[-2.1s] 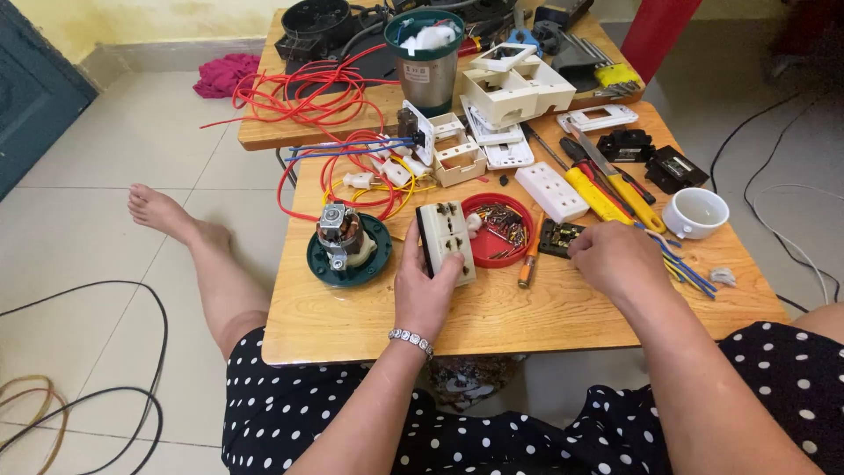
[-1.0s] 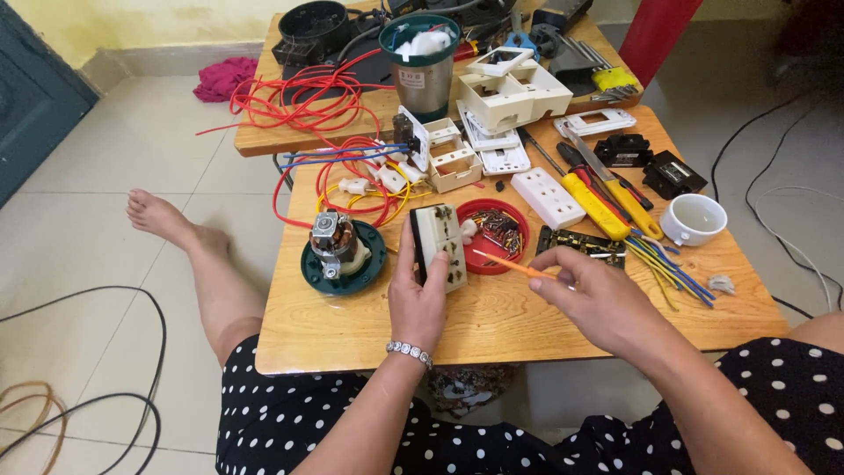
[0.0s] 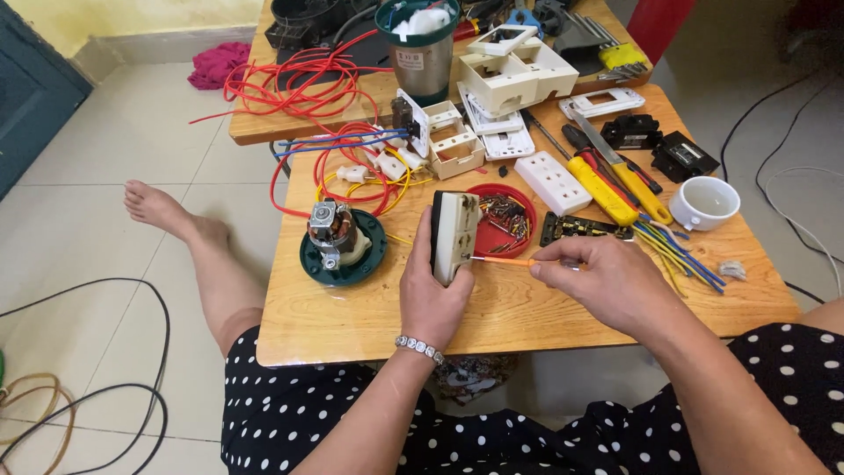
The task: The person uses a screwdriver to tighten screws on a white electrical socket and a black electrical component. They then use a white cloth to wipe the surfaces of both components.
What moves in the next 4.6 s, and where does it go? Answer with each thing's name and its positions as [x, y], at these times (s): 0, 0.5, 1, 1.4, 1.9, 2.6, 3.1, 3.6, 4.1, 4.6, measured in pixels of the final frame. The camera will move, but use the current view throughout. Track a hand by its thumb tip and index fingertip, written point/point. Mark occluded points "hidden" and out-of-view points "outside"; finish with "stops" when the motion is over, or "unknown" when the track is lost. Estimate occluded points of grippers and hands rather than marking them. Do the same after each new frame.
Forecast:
small orange screwdriver: [525, 263] [518, 272] [517, 276] [510, 272] [515, 277] [507, 292] [496, 282] [496, 284] [494, 277] [509, 296]
left hand: [468, 270]/[427, 202] [464, 271]/[432, 205] [462, 273]/[433, 206] [461, 272]/[431, 206] [462, 271]/[436, 205] [459, 272]/[435, 206] [459, 277]/[442, 209] [460, 278]/[444, 211] [455, 265]/[424, 199] [459, 273]/[440, 204]
right hand: [544, 274]/[540, 269] [537, 275]/[530, 288] [531, 271]/[529, 297] [526, 279]/[524, 291] [521, 295]/[510, 280] [512, 289]/[502, 295] [509, 295]/[494, 283] [514, 291]/[499, 297] [504, 296]/[486, 272] [512, 293]/[496, 295]

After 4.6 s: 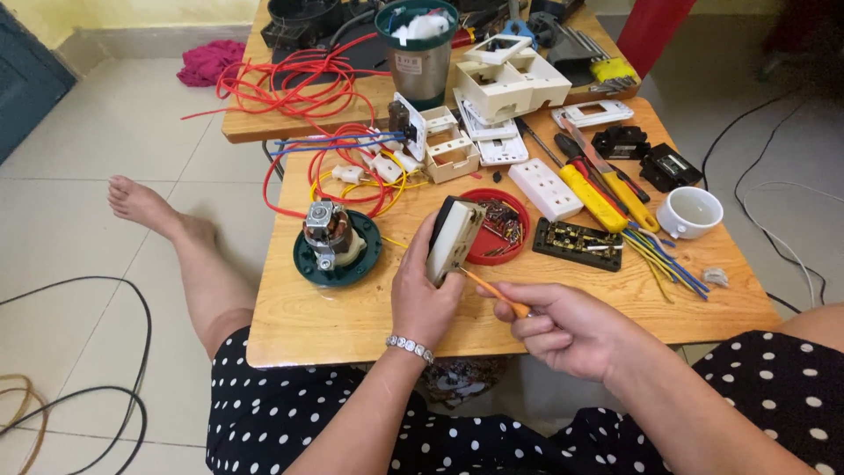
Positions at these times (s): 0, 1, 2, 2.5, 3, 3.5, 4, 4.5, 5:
small orange screwdriver: [504, 298] [506, 301] [487, 282] [500, 295] [506, 296] [489, 280] stops
left hand: [456, 274]/[438, 206] [461, 281]/[453, 215] [455, 274]/[437, 206] [455, 276]/[437, 210] [459, 278]/[449, 212] [456, 277]/[437, 206] [455, 277]/[437, 208] [455, 277]/[438, 209] [460, 280]/[455, 215]
right hand: [507, 295]/[491, 297] [503, 288]/[497, 304] [491, 295]/[484, 286] [485, 274]/[484, 302] [503, 288]/[496, 291] [505, 296]/[490, 278] [500, 290]/[482, 280] [491, 290]/[484, 289] [494, 288]/[487, 291]

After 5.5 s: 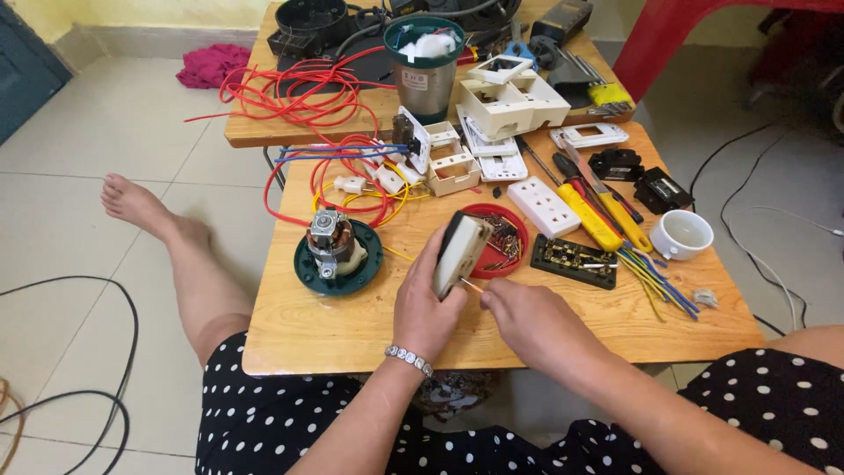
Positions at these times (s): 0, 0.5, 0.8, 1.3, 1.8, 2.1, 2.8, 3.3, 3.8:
small orange screwdriver: [477, 290] [515, 318] [536, 304] [511, 279] [509, 284] [503, 287] [515, 290] [516, 283] [510, 277]
left hand: [459, 289]/[445, 222] [461, 292]/[455, 223] [456, 287]/[427, 223] [471, 272]/[428, 227] [466, 279]/[433, 234] [470, 281]/[439, 235] [469, 282]/[435, 239] [473, 280]/[437, 237] [464, 266]/[426, 227]
right hand: [487, 296]/[490, 309] [491, 294]/[488, 307] [514, 275]/[504, 298] [499, 279]/[493, 289] [497, 282]/[491, 294] [496, 290]/[490, 303] [491, 296]/[490, 306] [489, 292]/[486, 300] [485, 284]/[481, 284]

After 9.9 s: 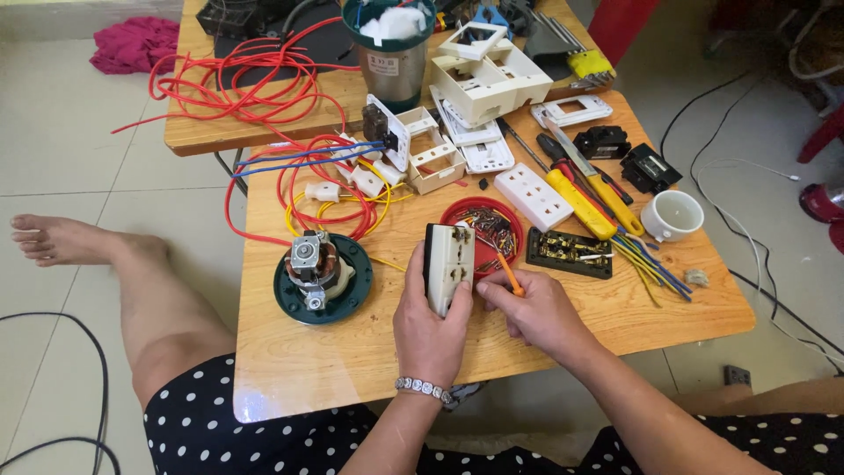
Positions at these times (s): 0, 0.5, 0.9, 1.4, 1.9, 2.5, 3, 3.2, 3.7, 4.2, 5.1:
white socket with black base: [450, 265] [448, 266] [451, 265] [448, 266] [431, 259] [411, 248] [414, 245] [415, 245] [428, 233] [426, 238] [406, 232]
small orange screwdriver: [513, 280] [509, 277] [493, 285] [479, 280] [476, 281] [462, 282] [454, 280] [453, 279] [447, 287] [434, 288] [460, 278]
left hand: [469, 286]/[421, 242] [460, 291]/[422, 243] [463, 292]/[424, 245] [466, 286]/[417, 242] [454, 278]/[399, 236] [411, 251]/[376, 218] [412, 252]/[381, 210] [414, 250]/[381, 211] [432, 236]/[416, 226] [423, 244]/[410, 237] [436, 248]/[385, 221]
right hand: [486, 290]/[480, 296] [483, 291]/[482, 299] [481, 302]/[475, 302] [487, 306]/[475, 286] [495, 306]/[477, 287] [490, 309]/[467, 286] [483, 303]/[462, 286] [486, 300]/[464, 287] [469, 307]/[452, 296] [461, 298]/[437, 306] [479, 295]/[475, 264]

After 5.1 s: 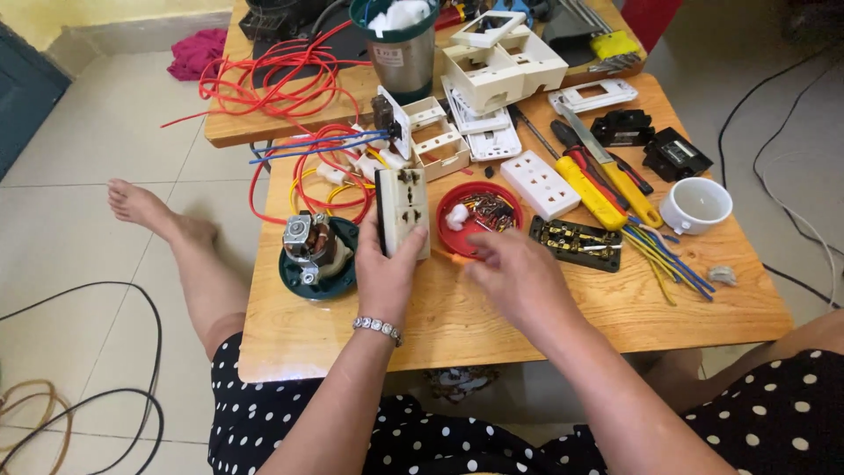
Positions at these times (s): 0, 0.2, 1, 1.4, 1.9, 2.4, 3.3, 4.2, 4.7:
white socket with black base: [402, 211] [407, 214] [404, 217] [411, 221] [419, 221] [420, 220] [427, 219] [423, 220] [418, 219]
small orange screwdriver: [462, 260] [468, 284] stops
large yellow and red screwdriver: [571, 169] [571, 169] [577, 171] [528, 249] [593, 313] [583, 324] [567, 340] [552, 341] [550, 344]
left hand: [428, 225]/[385, 201] [432, 232]/[388, 204] [402, 221]/[391, 204] [409, 230]/[389, 204] [392, 224]/[408, 227] [401, 228]/[410, 226] [400, 225]/[412, 228] [392, 219]/[405, 240] [388, 221]/[402, 243]
right hand: [472, 274]/[471, 244] [524, 223]/[516, 211] [616, 193]/[613, 202] [522, 262]/[513, 250] [601, 341]/[604, 307] [591, 351]/[595, 316] [577, 349]/[563, 333] [556, 360]/[544, 351] [576, 392]/[555, 347]

